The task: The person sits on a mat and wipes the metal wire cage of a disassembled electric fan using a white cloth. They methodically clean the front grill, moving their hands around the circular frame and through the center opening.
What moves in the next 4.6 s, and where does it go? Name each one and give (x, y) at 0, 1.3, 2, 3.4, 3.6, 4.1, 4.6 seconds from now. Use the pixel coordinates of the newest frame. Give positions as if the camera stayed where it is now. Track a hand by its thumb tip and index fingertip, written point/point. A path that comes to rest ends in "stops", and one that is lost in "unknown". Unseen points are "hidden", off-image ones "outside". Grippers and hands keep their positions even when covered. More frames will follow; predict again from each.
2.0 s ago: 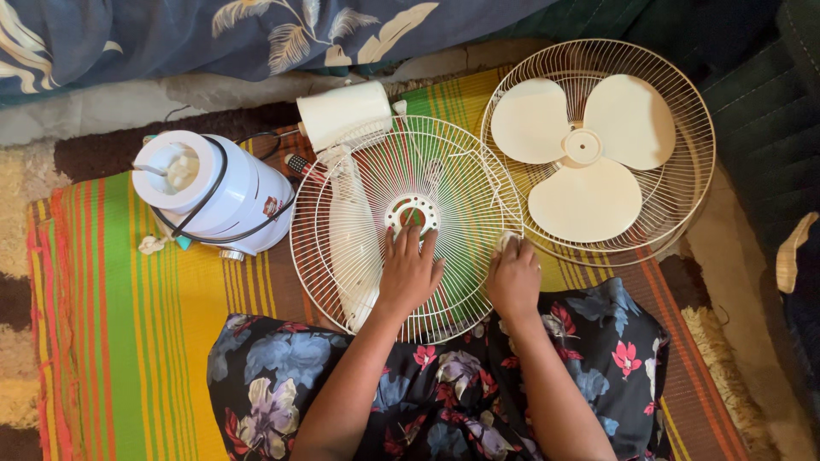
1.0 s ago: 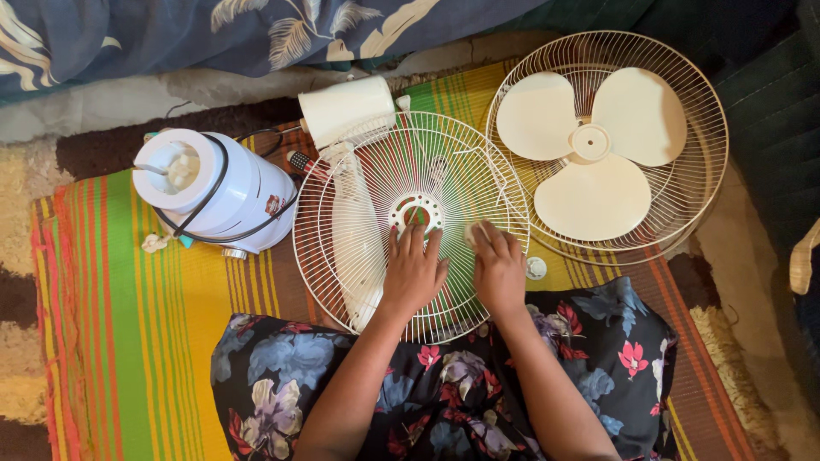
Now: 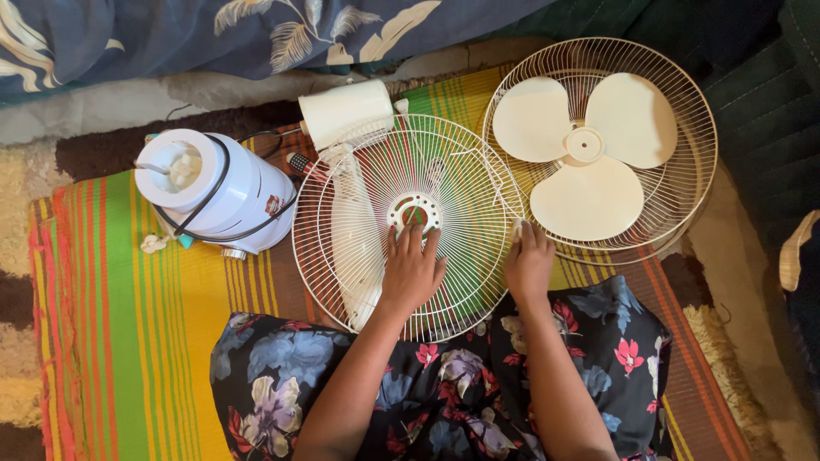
small white wiping cloth: (518, 228) (507, 227) (506, 252) (479, 251) (493, 253) (525, 256) (480, 238)
right hand: (519, 242)/(526, 223) (514, 240)/(510, 222) (511, 258)/(511, 248) (483, 257)/(481, 244) (498, 259)/(497, 248) (531, 259)/(535, 248) (465, 260)/(480, 233)

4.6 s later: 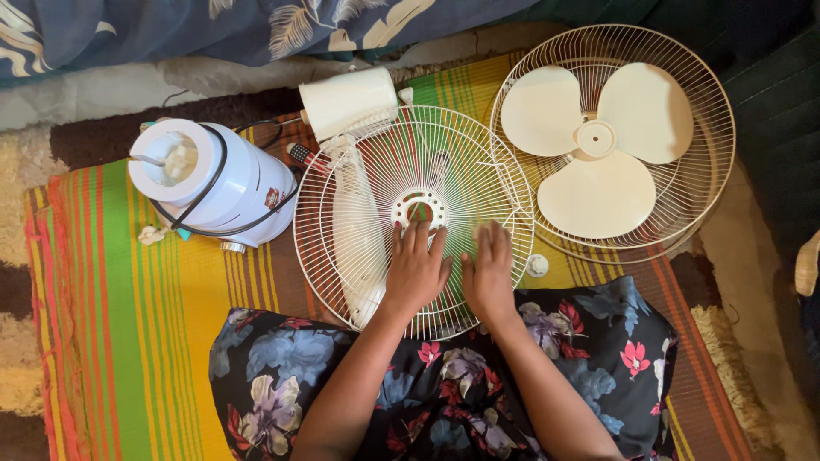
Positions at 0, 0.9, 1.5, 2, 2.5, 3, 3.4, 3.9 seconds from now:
small white wiping cloth: (484, 233) (506, 225) (513, 221) (497, 224) (480, 227) (506, 217) (455, 220) (508, 204)
right hand: (468, 255)/(484, 228) (506, 238)/(501, 220) (507, 234)/(521, 213) (478, 257)/(464, 230) (487, 241)/(476, 224) (513, 228)/(509, 213) (466, 235)/(458, 221) (508, 211)/(505, 200)

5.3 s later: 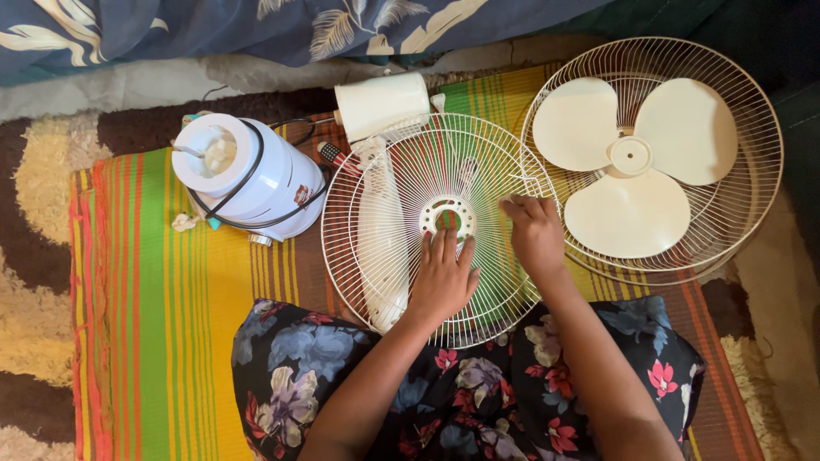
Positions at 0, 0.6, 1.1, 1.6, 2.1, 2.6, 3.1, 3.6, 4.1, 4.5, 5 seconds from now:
small white wiping cloth: (507, 202) (526, 176) (534, 193) (542, 208) (543, 217) (541, 225) (530, 236) (521, 232) (529, 212) (490, 224) (484, 221)
left hand: (477, 267)/(467, 237) (485, 277)/(486, 242) (486, 276)/(487, 242) (488, 274)/(489, 239) (489, 273)/(489, 240) (489, 272)/(490, 239) (488, 272)/(488, 238) (490, 273)/(489, 239) (487, 272)/(488, 238) (486, 273)/(480, 228) (488, 274)/(480, 232)
right hand: (519, 212)/(504, 200) (531, 192)/(523, 178) (540, 203)/(535, 188) (549, 218)/(543, 203) (549, 226)/(545, 211) (548, 236)/(546, 220) (533, 251)/(531, 236) (528, 245)/(522, 228) (529, 231)/(526, 211) (500, 249)/(491, 225) (500, 235)/(486, 223)

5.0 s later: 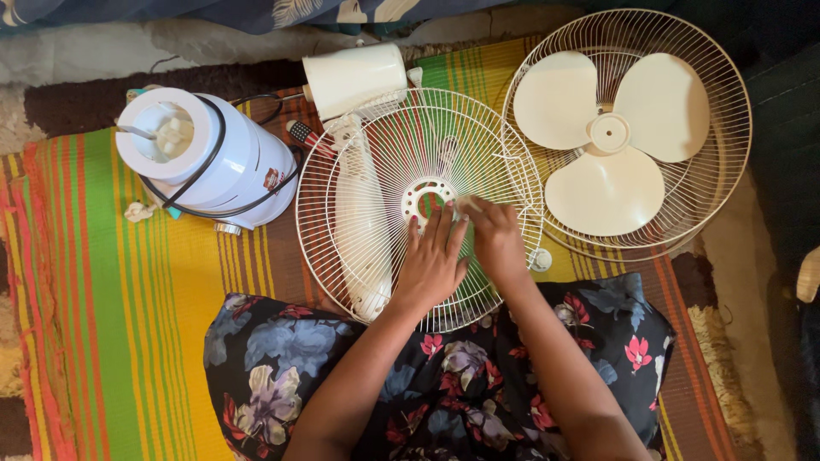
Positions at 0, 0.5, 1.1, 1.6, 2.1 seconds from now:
white wire fan grill with center ring: (424, 206) (422, 206) (429, 214) (433, 205) (453, 197)
small white wiping cloth: (464, 204) (513, 187) (485, 242) (581, 273) (613, 264)
left hand: (468, 256)/(460, 215) (469, 253)/(463, 215) (469, 255)/(452, 216) (476, 249)/(452, 205) (489, 242)/(467, 195)
right hand: (480, 217)/(466, 205) (518, 200)/(511, 183) (496, 254)/(481, 242) (589, 286)/(584, 273) (616, 279)/(617, 265)

